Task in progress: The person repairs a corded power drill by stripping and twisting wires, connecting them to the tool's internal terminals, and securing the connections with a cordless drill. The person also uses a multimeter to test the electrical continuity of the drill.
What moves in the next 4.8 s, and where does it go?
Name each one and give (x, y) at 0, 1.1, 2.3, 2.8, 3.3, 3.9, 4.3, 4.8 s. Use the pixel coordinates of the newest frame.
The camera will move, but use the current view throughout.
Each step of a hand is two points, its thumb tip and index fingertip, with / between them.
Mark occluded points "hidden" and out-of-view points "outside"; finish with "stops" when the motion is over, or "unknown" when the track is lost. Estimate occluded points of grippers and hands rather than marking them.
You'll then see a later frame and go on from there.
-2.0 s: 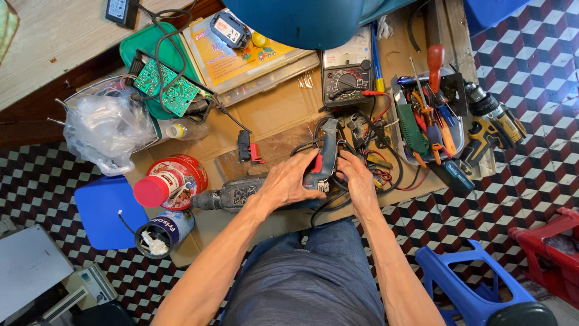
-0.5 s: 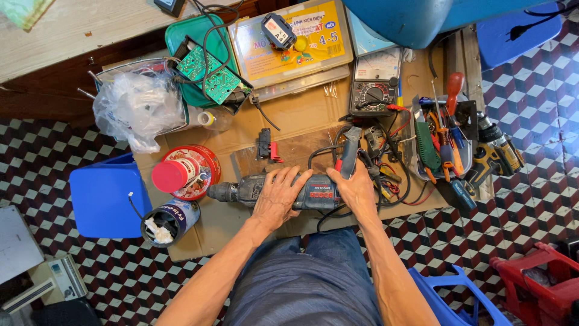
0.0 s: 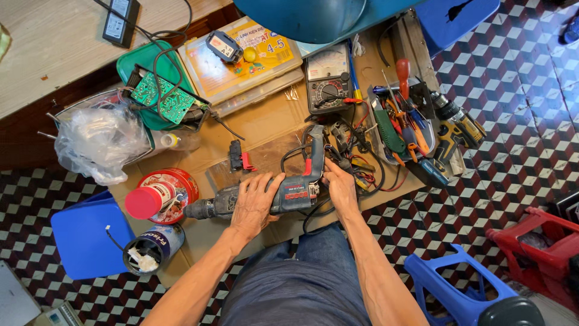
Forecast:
blue Bosch corded drill: (271, 196) (265, 193) (256, 200) stops
black drill power cord: (317, 210) (317, 210) (363, 192) (355, 191) (355, 187) (354, 187) (351, 190) (348, 194)
left hand: (277, 220)/(281, 175) (329, 152)/(311, 145) (305, 161)/(288, 160) (309, 164)/(287, 155) (314, 159)/(292, 153) (313, 161)/(292, 150) (310, 163)/(294, 151) (311, 165)/(293, 156)
right hand: (328, 176)/(321, 158) (364, 195)/(366, 181) (337, 141)/(329, 138) (324, 132)/(325, 128) (324, 128)/(322, 119) (326, 130)/(320, 125) (309, 140)/(307, 130) (315, 136)/(312, 128)

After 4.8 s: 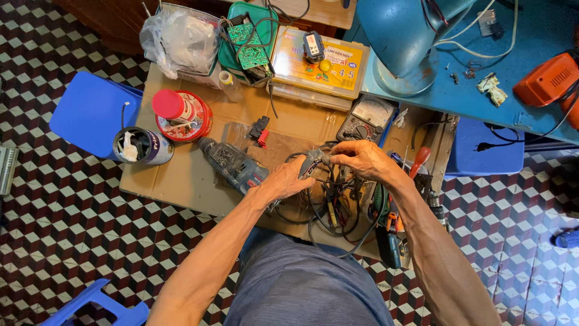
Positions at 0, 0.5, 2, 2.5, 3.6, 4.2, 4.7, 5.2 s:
blue Bosch corded drill: (250, 175) (250, 174) (248, 170) (252, 179) (235, 220) (241, 167) (251, 160) (229, 140)
black drill power cord: (327, 219) (323, 218) (322, 215) (316, 212) (310, 211) stops
left hand: (311, 183)/(301, 169) (311, 189)/(304, 166) (290, 185)/(270, 158) (239, 178)/(259, 172) (232, 195)/(241, 196) (241, 211)/(218, 174) (245, 193)/(238, 148) (216, 171)/(211, 130)
right hand: (332, 159)/(332, 155) (319, 169)/(316, 145) (320, 165)/(317, 144) (316, 164)/(318, 143) (258, 243)/(235, 199) (258, 181)/(271, 155) (260, 150)/(267, 146) (313, 174)/(308, 180)

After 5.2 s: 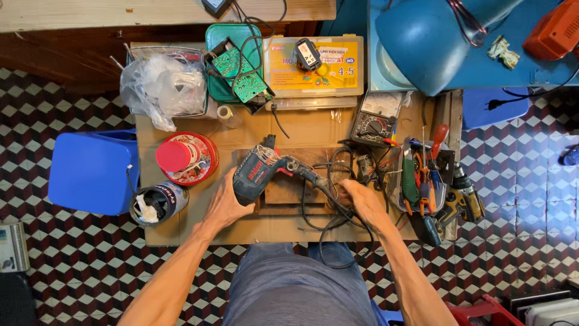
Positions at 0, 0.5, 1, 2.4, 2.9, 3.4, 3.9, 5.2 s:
blue Bosch corded drill: (258, 174) (263, 177) (261, 192) (266, 196) (272, 190) (273, 189) (269, 190) (274, 190)
black drill power cord: (339, 216) (339, 216) (339, 216) (339, 216) (339, 216) (344, 205) (340, 212) (345, 203)
left hand: (252, 205)/(235, 167) (254, 208)/(239, 164) (293, 214)/(271, 184) (307, 197)/(316, 192) (306, 199)/(314, 192) (314, 200)/(318, 193) (327, 203)/(317, 197) (315, 204)/(320, 199)
right hand: (347, 184)/(341, 189) (397, 168)/(389, 167) (472, 78)/(481, 69) (341, 190)/(338, 190) (339, 194)/(337, 191) (338, 216)/(333, 208) (348, 230)/(347, 225) (343, 221)/(335, 210)

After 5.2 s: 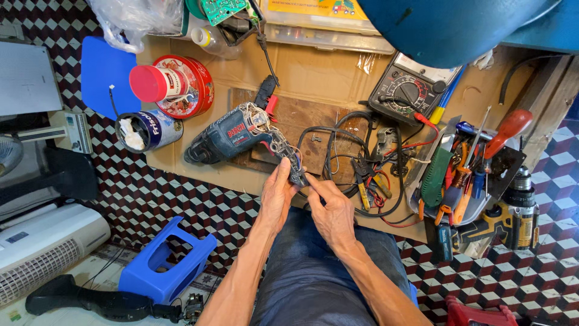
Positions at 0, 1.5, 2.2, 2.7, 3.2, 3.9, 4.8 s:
blue Bosch corded drill: (235, 134) (246, 126) (243, 126) (241, 129) (242, 132) stops
black drill power cord: (327, 168) (339, 162) (337, 159) (334, 157) (333, 157) (331, 159) (324, 201)
left hand: (283, 161)/(299, 155) (292, 176)/(293, 157) (272, 170)/(282, 155) (284, 178)/(292, 158) (290, 182)/(297, 162) (299, 170)/(296, 176) (287, 176)/(289, 181)
right hand: (311, 190)/(308, 174) (314, 184)/(314, 174) (304, 180)/(298, 173) (303, 186)/(299, 176) (305, 195)/(304, 179) (309, 197)/(305, 180) (298, 150)/(289, 153)

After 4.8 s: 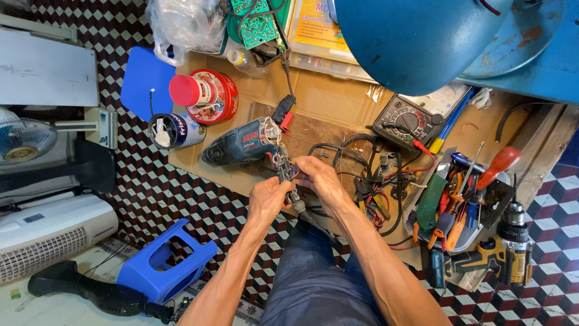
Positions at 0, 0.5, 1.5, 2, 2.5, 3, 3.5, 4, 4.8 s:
blue Bosch corded drill: (252, 141) (250, 141) (247, 143) (246, 142) (243, 143) (244, 146) (256, 141) (244, 146) (284, 143)
black drill power cord: (321, 213) (315, 217) (330, 174) (329, 170) (313, 218) (313, 218) (337, 171) (289, 212) (315, 217)
left hand: (289, 184)/(291, 190) (291, 184)/(292, 188) (290, 184)/(292, 188) (288, 183)/(288, 191) (286, 184)/(286, 194) (290, 186)/(288, 193) (300, 182)/(298, 186) (240, 170)/(221, 123) (163, 142)/(150, 138)
right hand: (303, 162)/(294, 164) (298, 172)/(297, 171) (297, 182)/(296, 180) (304, 202)/(295, 182) (312, 159)/(314, 148) (322, 162)/(323, 162) (320, 173)/(318, 179) (318, 173)/(315, 178) (338, 167)/(334, 174)

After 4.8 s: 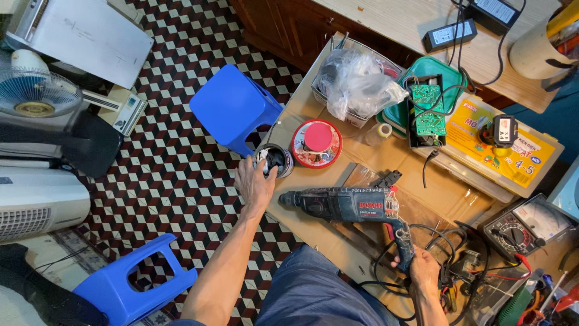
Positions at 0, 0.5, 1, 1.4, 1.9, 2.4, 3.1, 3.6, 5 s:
blue Bosch corded drill: (362, 205) (369, 207) (379, 210) (420, 186) (433, 212) (435, 214) (465, 205) (478, 213) (496, 214)
black drill power cord: (394, 285) (398, 287) (413, 284) (497, 324) outside outside (517, 321) (478, 303) outside
left hand: (276, 168)/(263, 159) (351, 218)/(347, 182) (363, 228)/(373, 183) (411, 211)/(399, 151) (450, 257)/(448, 188) (548, 278)/(560, 257) (575, 262)/(573, 247) (567, 262)/(558, 249) outside/(576, 239)
right hand: (415, 245)/(405, 249) (419, 250)/(409, 252) (436, 250)/(426, 250) (523, 224)/(527, 223) (534, 231)/(537, 223) outside outside (573, 282)/(570, 281) outside/(578, 265)

